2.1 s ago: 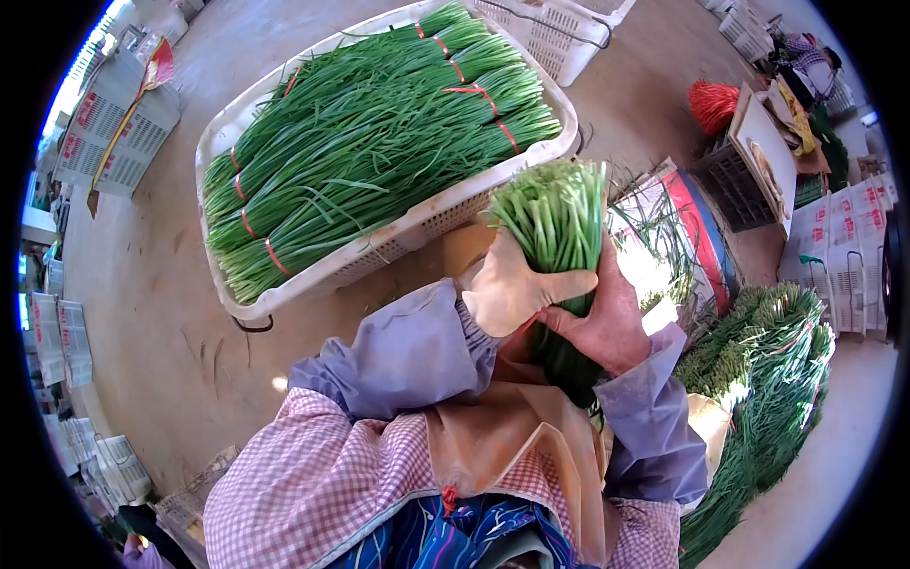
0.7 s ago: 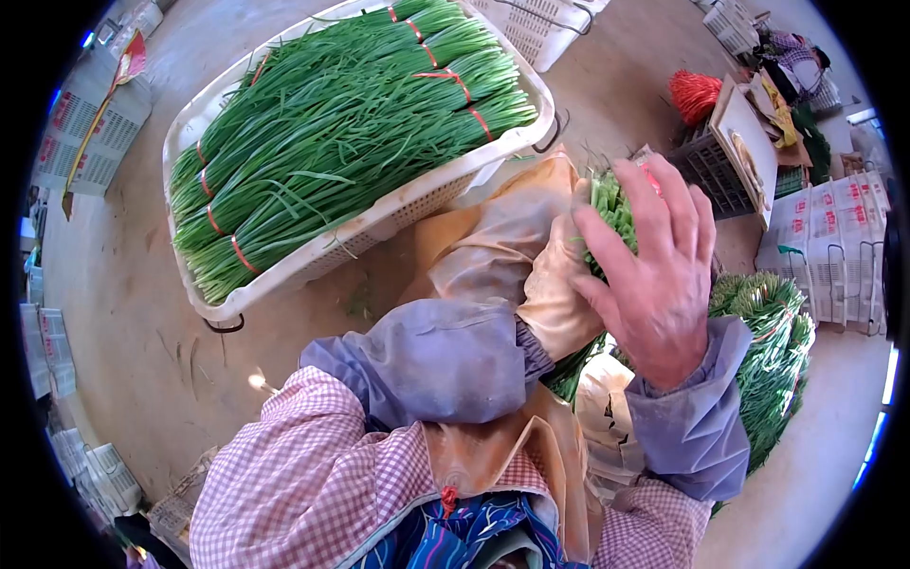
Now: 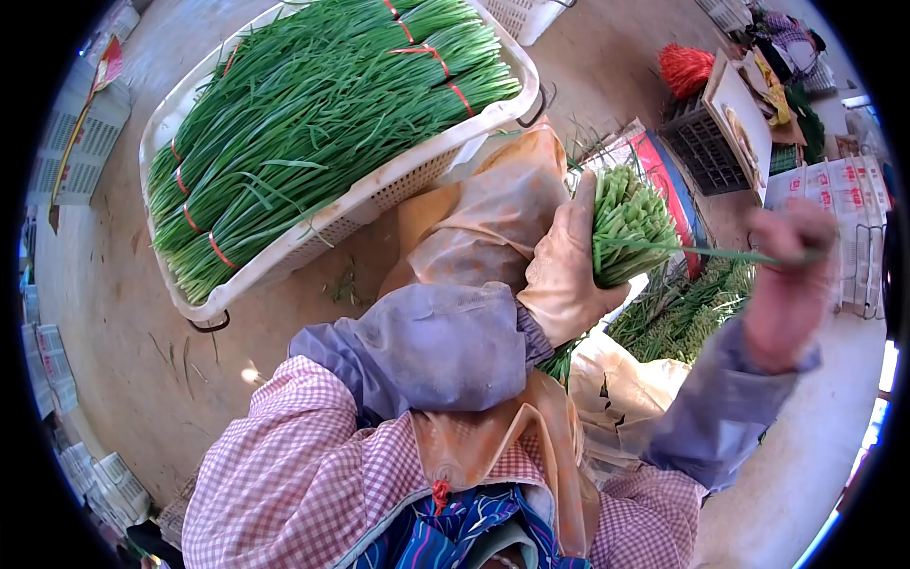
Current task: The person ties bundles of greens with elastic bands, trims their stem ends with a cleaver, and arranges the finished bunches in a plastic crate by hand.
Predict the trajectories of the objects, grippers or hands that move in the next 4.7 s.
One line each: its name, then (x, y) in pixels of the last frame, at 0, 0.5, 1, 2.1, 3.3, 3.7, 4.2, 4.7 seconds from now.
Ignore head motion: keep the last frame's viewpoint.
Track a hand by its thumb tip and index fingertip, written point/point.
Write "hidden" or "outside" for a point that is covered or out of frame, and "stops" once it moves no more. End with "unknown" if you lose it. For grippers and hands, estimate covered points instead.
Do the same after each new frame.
tied bundle of green chives: (614, 253) (612, 244) (609, 251) (593, 234) (631, 277) (593, 214) (495, 158) (116, 29)
left hand: (620, 285)/(581, 166) (632, 265)/(598, 196) (621, 281)/(579, 167) (611, 274)/(569, 169) (606, 315)/(601, 195) (613, 262)/(568, 151) (521, 186)/(462, 82) (105, 60)/(143, 13)
right hand: (820, 248)/(811, 232) (604, 259)/(608, 222) (714, 288)/(719, 272) (559, 322)/(614, 244) (651, 204)/(648, 191) (651, 280)/(683, 218) (481, 262)/(570, 164) outside

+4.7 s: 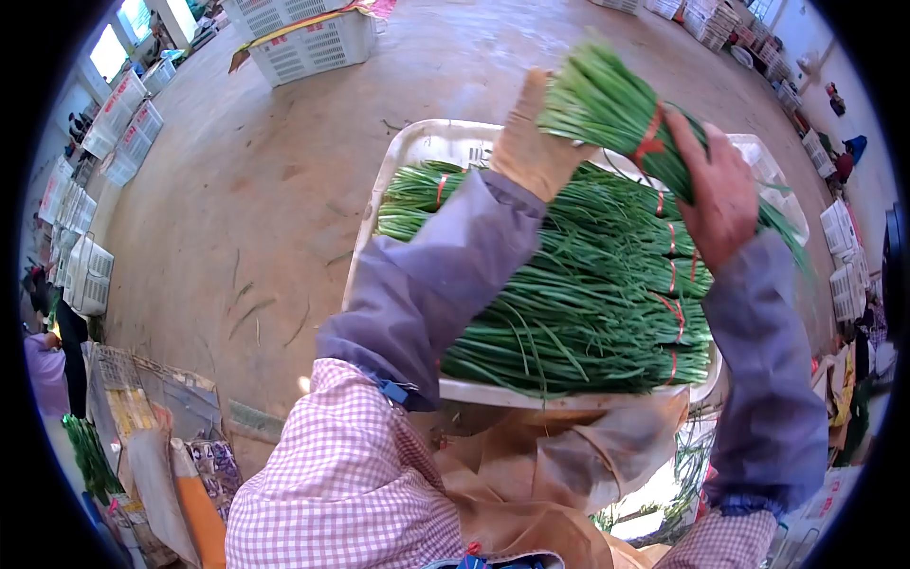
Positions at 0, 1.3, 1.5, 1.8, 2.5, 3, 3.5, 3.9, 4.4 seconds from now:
tied bundle of green chives: (651, 135) (481, 172) (488, 167) (491, 168) stops
left hand: (529, 70)/(580, 70) (461, 155)/(458, 144) (462, 150)/(453, 143) (463, 148)/(452, 145) (606, 191)/(611, 172) (582, 157)/(580, 140) (580, 175)/(576, 152) stops
right hand: (691, 182)/(667, 108) (493, 192)/(471, 148) (517, 192)/(516, 149) (684, 239)/(697, 211) (581, 359)/(580, 299) (687, 259)/(685, 253) (621, 188)/(624, 197) (631, 180)/(627, 187) (649, 175)/(645, 186)

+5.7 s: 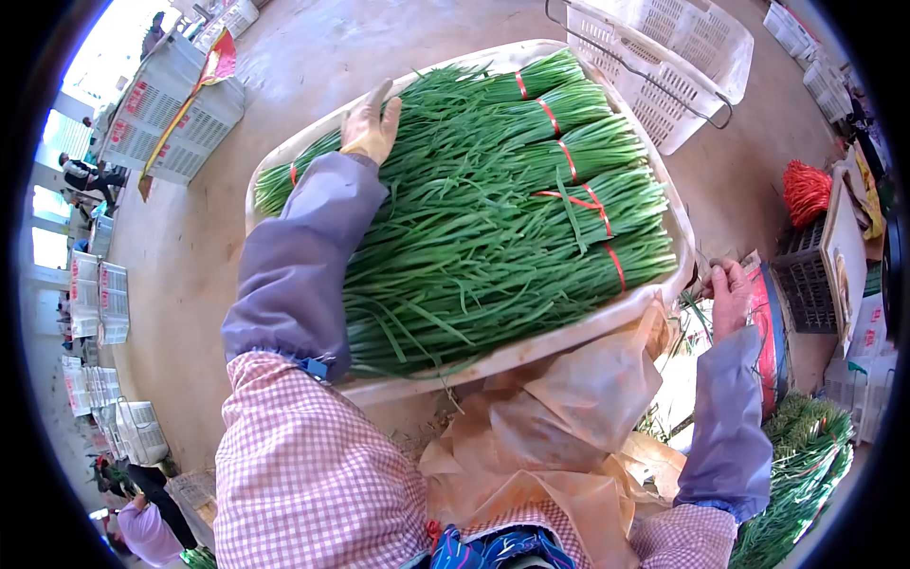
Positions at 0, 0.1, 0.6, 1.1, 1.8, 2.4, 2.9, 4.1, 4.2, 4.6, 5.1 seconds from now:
white plastic crate of chive bundles: (476, 220) (476, 220) (476, 220) (476, 220) (476, 220) (459, 222) (460, 254) (445, 251) stops
left hand: (395, 101)/(388, 86) (381, 115)/(374, 91) (394, 381)/(376, 299) (498, 329)/(510, 258) (537, 302)/(527, 227) (249, 304)/(252, 303) (240, 337)/(241, 324) (379, 366)/(368, 284) (405, 358)/(402, 270) (488, 317)/(470, 228) (498, 306)/(480, 225)
right hand: (716, 267)/(711, 261) (702, 266)/(697, 258) (527, 216)/(536, 220) (655, 204)/(649, 193) (679, 184)/(675, 186) (665, 205)/(662, 192) (662, 200)/(658, 193) (493, 209)/(509, 204) (481, 227)/(501, 226) (714, 203)/(714, 201) (572, 217)/(564, 171)

